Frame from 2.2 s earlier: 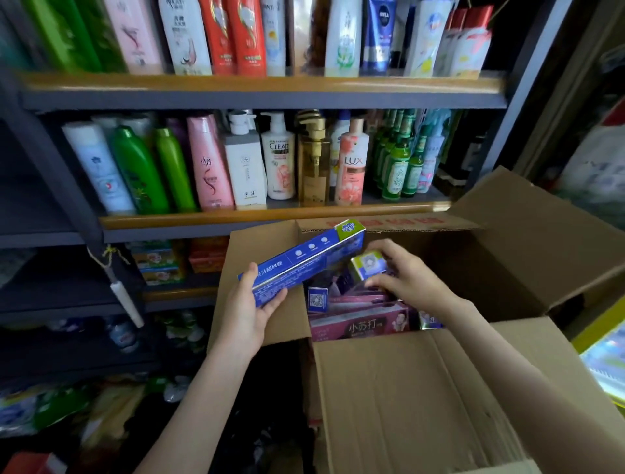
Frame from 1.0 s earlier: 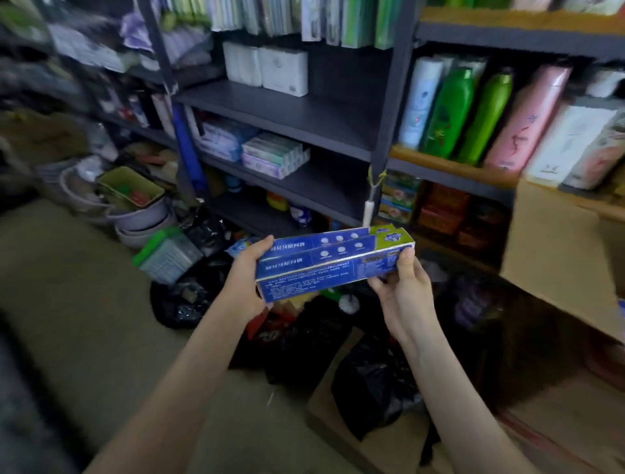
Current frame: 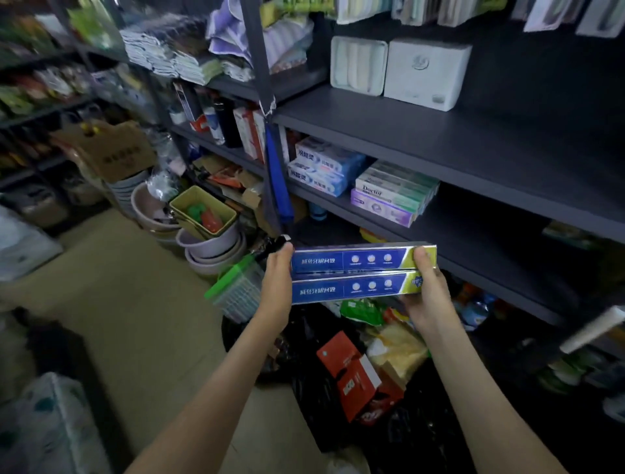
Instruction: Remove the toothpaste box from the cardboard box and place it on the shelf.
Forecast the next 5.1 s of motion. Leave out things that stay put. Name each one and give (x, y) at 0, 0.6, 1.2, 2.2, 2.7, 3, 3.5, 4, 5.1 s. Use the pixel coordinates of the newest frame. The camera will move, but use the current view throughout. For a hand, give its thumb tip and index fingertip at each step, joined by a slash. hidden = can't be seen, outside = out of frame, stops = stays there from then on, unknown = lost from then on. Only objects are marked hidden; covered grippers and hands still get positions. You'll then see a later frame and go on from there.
blue toothpaste box with green end: (361, 259) (356, 222) (443, 227) (439, 237) (467, 244) (468, 250) (472, 228) hidden (470, 221)
blue toothpaste box with green end: (355, 286) (359, 258) (402, 272) (441, 279) (414, 311) (408, 319) (399, 331) (392, 341) (411, 308)
left hand: (291, 242)/(303, 255) (319, 206)/(322, 209) (353, 204)/(359, 228) (423, 229)/(427, 217) (450, 250)/(466, 234) (456, 252)/(466, 231) (466, 223)/(473, 212) (377, 338)/(384, 336) (383, 284)/(387, 292)
right hand: (412, 250)/(403, 254) (399, 225)/(392, 223) (490, 250)/(497, 252) (447, 275)/(460, 233) (468, 240)/(474, 228) (470, 259)/(477, 237) (492, 237)/(505, 221) (398, 353)/(407, 347) (422, 329)/(446, 324)

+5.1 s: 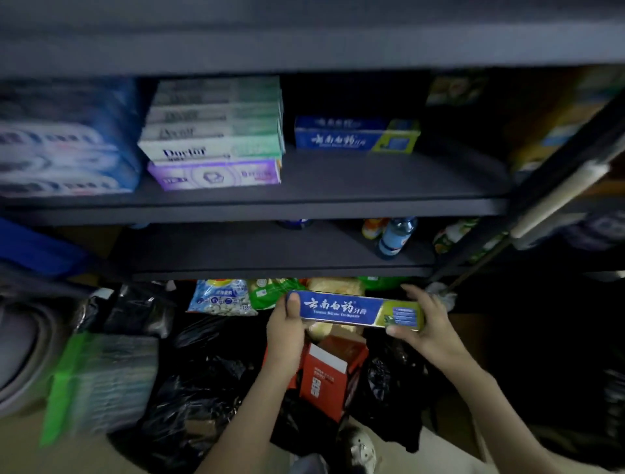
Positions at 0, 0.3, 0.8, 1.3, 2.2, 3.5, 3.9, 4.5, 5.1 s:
blue toothpaste box with green end: (356, 136) (356, 136) (356, 136) (346, 121) hidden hidden hidden (347, 128) (347, 128)
blue toothpaste box with green end: (356, 311) (364, 236) (364, 157) (347, 142) hidden hidden hidden (351, 147) (351, 147)
left hand: (295, 291)/(306, 296) (288, 220)/(287, 206) (338, 171)/(336, 138) (328, 155)/(347, 108) unknown
right hand: (383, 323)/(397, 288) (412, 235)/(431, 222) (407, 165)/(436, 133) (386, 150)/(406, 107) unknown

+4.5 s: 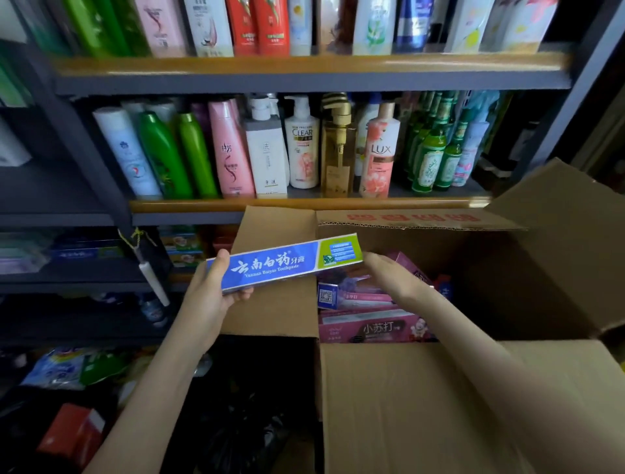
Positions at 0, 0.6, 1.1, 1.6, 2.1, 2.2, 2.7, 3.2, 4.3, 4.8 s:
blue toothpaste box with green end: (285, 262) (292, 246) (368, 247) (254, 319) outside outside outside (77, 268) (68, 253) (68, 253)
all-blue toothpaste box: (337, 296) (361, 268) (437, 297) (287, 369) outside outside outside outside (77, 266) (57, 266)
left hand: (224, 246)/(237, 262) (224, 242)/(239, 258) (300, 249)/(320, 263) (177, 314)/(190, 332) outside outside outside outside (74, 284)/(78, 263) (39, 296)/(50, 279)
right hand: (358, 254)/(336, 262) (377, 282)/(367, 246) (516, 323)/(515, 267) (352, 358)/(345, 294) outside/(52, 311) outside outside (89, 269)/(101, 270) (105, 267)/(125, 251) (53, 300)/(70, 280)

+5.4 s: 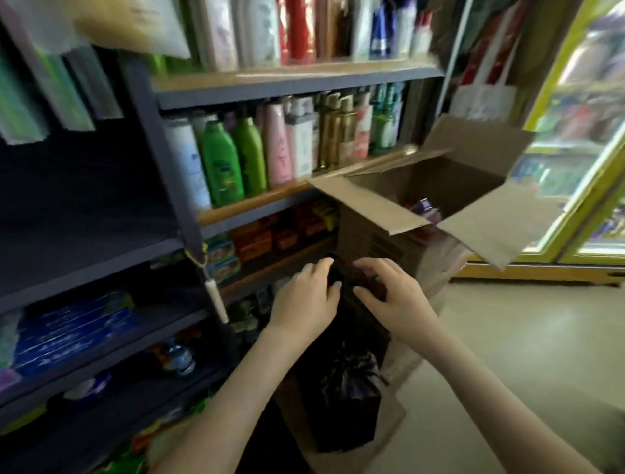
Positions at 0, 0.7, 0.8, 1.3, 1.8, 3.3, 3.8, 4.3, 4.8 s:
small blue toothpaste box: (426, 209) (426, 209) (426, 209) (426, 209) (429, 188) (423, 180) (419, 169) (414, 182) (413, 191)
small blue toothpaste box: hidden hidden hidden (464, 189) (464, 189) (460, 168) (445, 166) (434, 189) (429, 201)
left hand: (341, 275)/(333, 249) (434, 210)/(406, 190) (423, 203)/(396, 194) (442, 208)/(416, 197) (439, 203)/(421, 186) (409, 183)/(411, 188) (408, 173)/(405, 181) (399, 179)/(396, 192) (400, 188)/(396, 200)
right hand: (354, 289)/(350, 264) (494, 198)/(487, 180) (477, 195)/(468, 180) (438, 205)/(412, 192) (429, 189)/(418, 185) (450, 157)/(440, 156) (448, 155)/(436, 162) (454, 201)/(445, 199) (453, 217)/(438, 218)

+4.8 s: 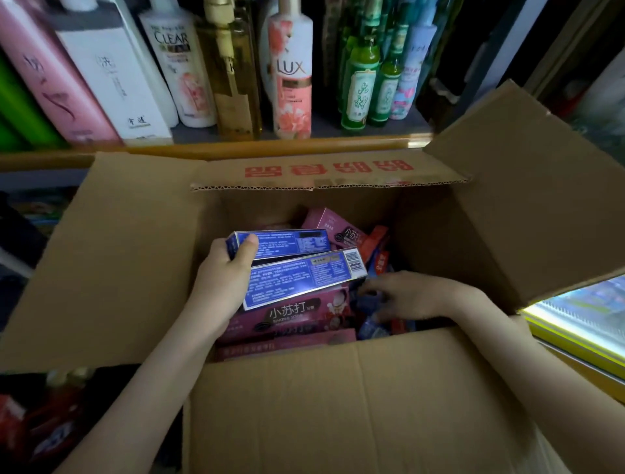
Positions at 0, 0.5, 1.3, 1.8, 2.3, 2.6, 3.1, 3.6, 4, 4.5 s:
small blue toothpaste box: (280, 244) (325, 246) outside outside outside outside outside outside outside outside
small blue toothpaste box: (303, 278) (334, 295) outside outside outside outside outside outside outside outside
left hand: (251, 230)/(250, 246) (278, 234)/(287, 239) outside outside outside outside outside outside outside outside
right hand: (369, 316)/(355, 298) (387, 223)/(361, 262) (132, 449)/(143, 433) outside outside outside outside outside outside outside

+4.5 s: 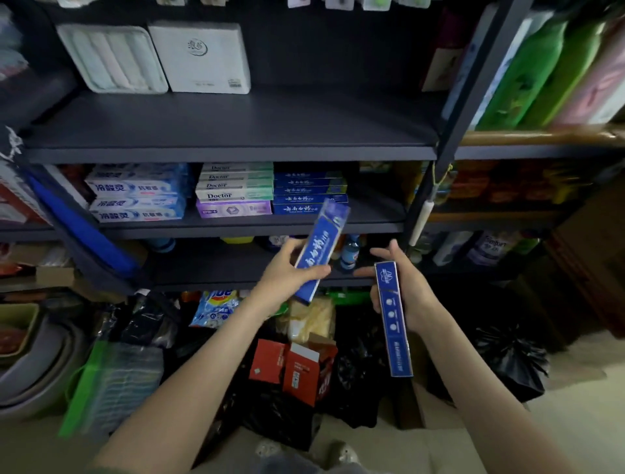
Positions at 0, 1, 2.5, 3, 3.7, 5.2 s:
small blue toothpaste box: (394, 319) (365, 284) (316, 227) (313, 220) (307, 205) (300, 193)
small blue toothpaste box: (320, 250) (300, 233) (291, 247) (306, 240) (310, 216) (297, 205)
left hand: (331, 265)/(315, 247) (279, 224)/(278, 236) (261, 221)/(277, 238) (268, 215)/(284, 232) (289, 217)/(279, 207) (292, 217)/(274, 201)
right hand: (385, 242)/(366, 255) (397, 219)/(364, 241) (350, 232)/(359, 222) (338, 229)/(341, 223) (325, 228)/(337, 202) (315, 212)/(340, 190)

